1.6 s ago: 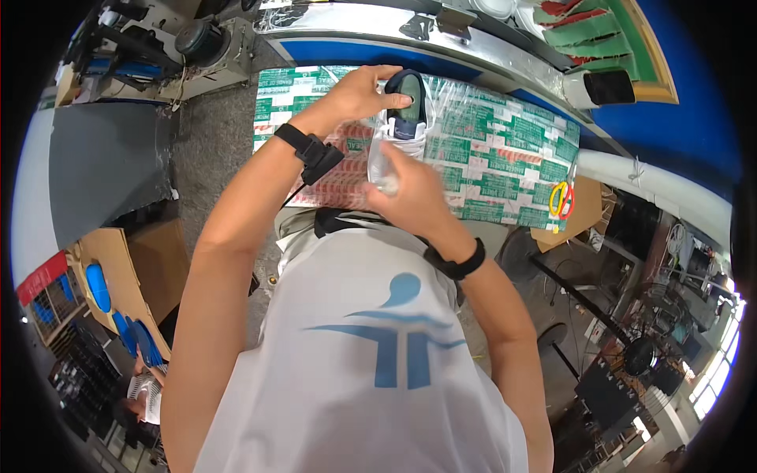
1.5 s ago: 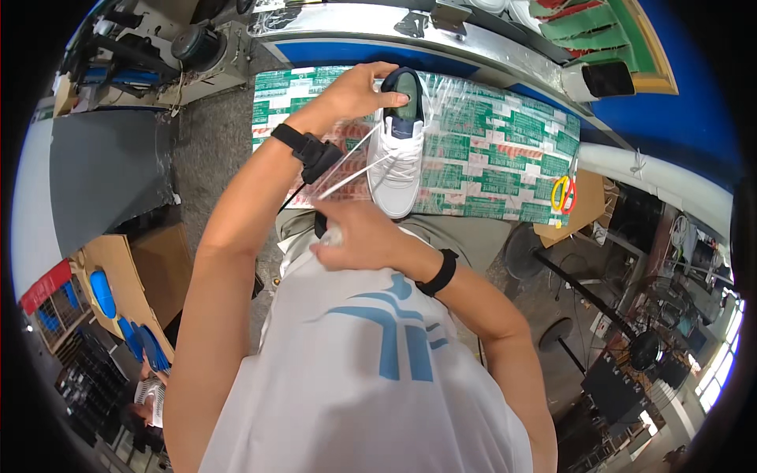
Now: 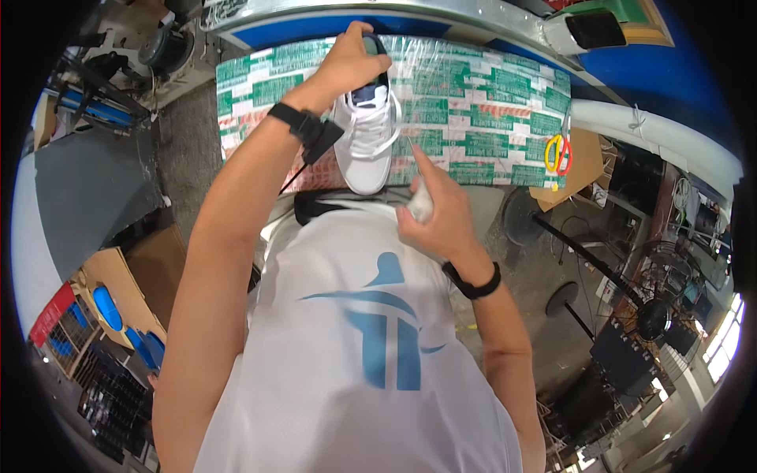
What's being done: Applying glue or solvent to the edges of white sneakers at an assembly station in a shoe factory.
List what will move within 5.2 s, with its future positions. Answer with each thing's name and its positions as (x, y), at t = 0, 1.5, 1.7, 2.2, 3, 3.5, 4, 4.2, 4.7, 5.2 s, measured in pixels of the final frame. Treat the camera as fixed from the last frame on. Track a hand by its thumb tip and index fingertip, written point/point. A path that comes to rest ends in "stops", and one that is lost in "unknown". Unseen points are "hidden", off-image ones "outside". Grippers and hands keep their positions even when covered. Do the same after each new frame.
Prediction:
white sneaker with navy collar: (367, 121) (371, 125) (372, 122) (364, 129) (324, 124) outside outside stops
white sneaker with navy collar: outside outside outside outside outside outside outside outside (336, 6) (355, 109)
hook tool with white wrapped handle: (420, 206) (374, 192) (364, 191) (391, 191) (439, 140) (430, 139) (426, 147) (426, 144) (431, 143) (442, 145)
left hand: (388, 64)/(367, 34) (392, 66)/(372, 34) (390, 66)/(373, 34) (386, 69)/(375, 37) (313, 100)/(298, 89) outside outside outside (319, 27)/outside (267, 85)/(272, 81)
right hand: (397, 213)/(414, 150) (359, 203)/(370, 135) (350, 205)/(363, 139) (374, 198)/(390, 135) (426, 136)/(461, 102) (420, 137)/(434, 120) (414, 145)/(429, 133) (415, 141)/(430, 129) (421, 143)/(435, 133) (418, 145)/(447, 105)

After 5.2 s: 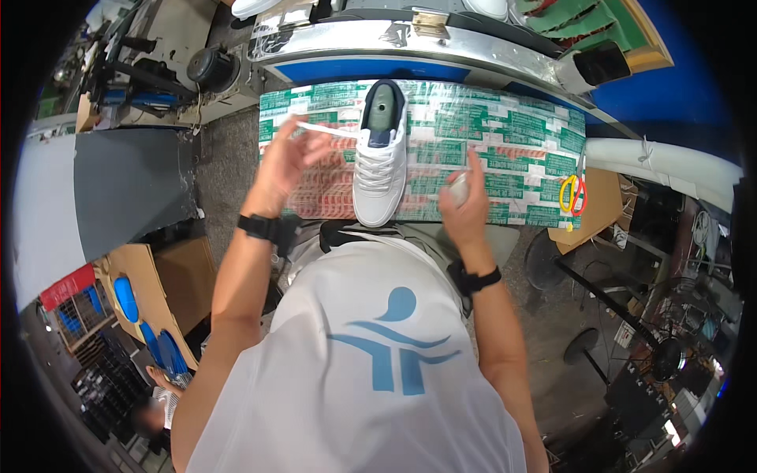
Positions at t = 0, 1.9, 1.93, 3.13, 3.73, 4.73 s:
white sneaker with navy collar: (380, 154) (384, 167) stops
hook tool with white wrapped handle: (458, 189) (408, 219) (407, 215) (393, 257) (394, 252) (397, 260)
left hand: (303, 126)/(308, 121) (402, 115)/(387, 87) stops
right hand: (435, 188)/(463, 151) (386, 230)/(406, 174) (385, 224)/(405, 168) (373, 260)/(388, 194) (372, 260)/(380, 199) (381, 263)/(394, 200)

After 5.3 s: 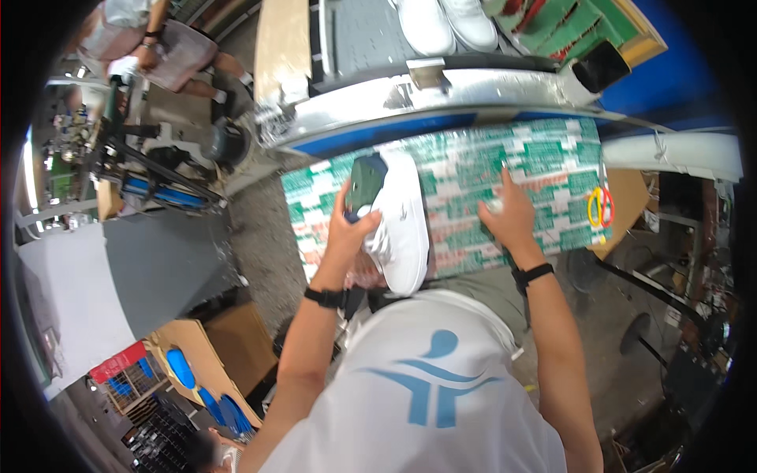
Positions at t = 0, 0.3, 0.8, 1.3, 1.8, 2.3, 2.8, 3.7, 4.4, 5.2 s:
white sneaker with navy collar: (392, 220) (361, 214) (263, 58) (253, 62) (253, 62) (253, 62) hidden hidden hidden hidden
white sneaker with navy collar: (423, 24) (423, 24) (423, 24) (410, 22) (345, 89) (424, 206) (424, 195) (427, 209) (421, 212) (423, 217)
hook tool with white wrapped handle: (494, 207) (491, 209) (479, 213) (477, 215) (480, 211) (508, 205) (419, 262) (454, 250) (451, 259) (458, 264)
left hand: (380, 215)/(362, 188) (356, 207)/(344, 193) (262, 44)/(248, 23) (412, 8)/(395, 16) (333, 111)/(326, 94) (354, 204)/(332, 194) (422, 157)/(399, 126) (435, 165)/(409, 132) (434, 164)/(415, 132) (438, 168)/(416, 132)
right hand: (479, 203)/(504, 166) (482, 205)/(493, 177) (469, 211)/(483, 197) (467, 212)/(484, 201) (471, 209)/(484, 199) (486, 208)/(504, 180) (415, 259)/(414, 208) (443, 255)/(443, 201) (434, 269)/(445, 217) (437, 272)/(450, 221)

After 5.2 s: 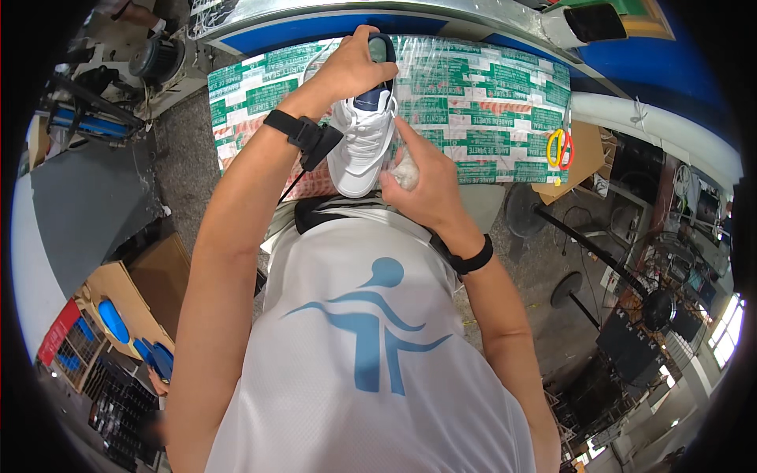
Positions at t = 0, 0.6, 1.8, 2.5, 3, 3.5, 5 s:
white sneaker with navy collar: (364, 123) (367, 124) (367, 122) (360, 123) (361, 124) (363, 124) (341, 117)
hook tool with white wrapped handle: (405, 173) (408, 240) (351, 210) (395, 208) (387, 220) (383, 208) (434, 127)
left hand: (393, 69)/(373, 32) (397, 69)/(374, 32) (392, 69)/(373, 33) (388, 68)/(372, 33) (388, 68)/(372, 33) (393, 71)/(371, 33) (354, 123)/(326, 98)
right hand: (379, 180)/(400, 122) (382, 245)/(401, 170) (329, 216)/(345, 145) (371, 221)/(383, 151) (368, 226)/(387, 159) (366, 214)/(386, 150) (420, 126)/(454, 88)

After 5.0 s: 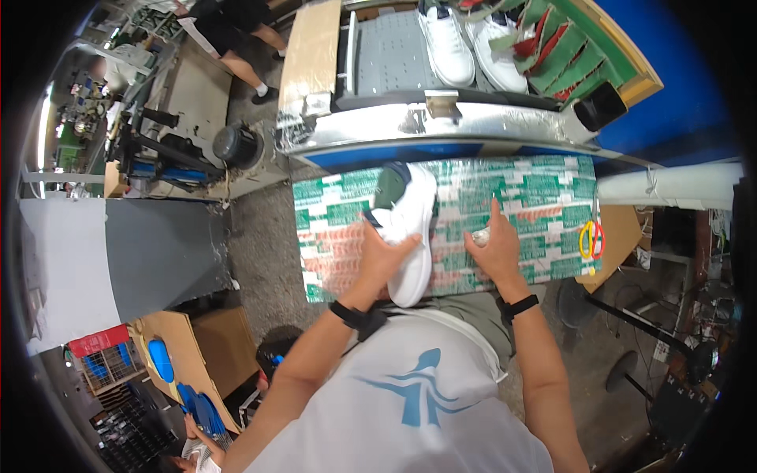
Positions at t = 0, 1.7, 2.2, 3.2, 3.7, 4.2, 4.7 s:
white sneaker with navy collar: (446, 45) (425, 17) (435, 241) (412, 243) (417, 246) stops
hook tool with white wrapped handle: (480, 238) (443, 218) (480, 224) (378, 303) (442, 282) (450, 333) (469, 338)
left hand: (414, 238)/(392, 215) (380, 21)/(369, 6) (429, 241)/(397, 202) (429, 206)/(428, 162) (446, 191)/(426, 154) (437, 185)/(427, 161) (439, 186)/(428, 163)
right hand: (468, 238)/(495, 201) (437, 220)/(453, 212) (466, 222)/(482, 201) (366, 318)/(368, 279) (425, 287)/(440, 236) (433, 337)/(445, 282) (457, 334)/(465, 283)

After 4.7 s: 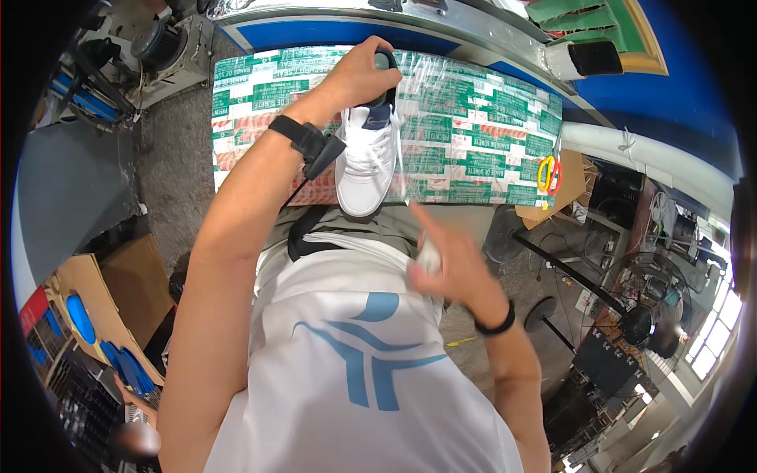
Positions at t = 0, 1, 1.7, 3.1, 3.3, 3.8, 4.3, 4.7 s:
white sneaker with navy collar: (368, 140) (371, 144) (371, 144) (368, 144) (366, 143) (371, 137) (340, 132) (301, 98)
hook tool with white wrapped handle: (427, 258) (406, 204) (380, 249) (395, 230) (387, 213) (378, 209) (405, 174) (395, 152)
left hand: (399, 76)/(387, 53) (402, 80)/(396, 55) (404, 81)/(394, 56) (405, 81)/(393, 57) (403, 80)/(392, 56) (398, 80)/(391, 58) (326, 76)/(324, 73) (297, 87)/(273, 60)
right hand: (411, 252)/(423, 190) (381, 208)/(408, 148) (354, 250)/(387, 178) (374, 239)/(390, 170) (370, 217)/(393, 154) (356, 219)/(390, 152) (382, 177)/(410, 133) (380, 154)/(398, 119)

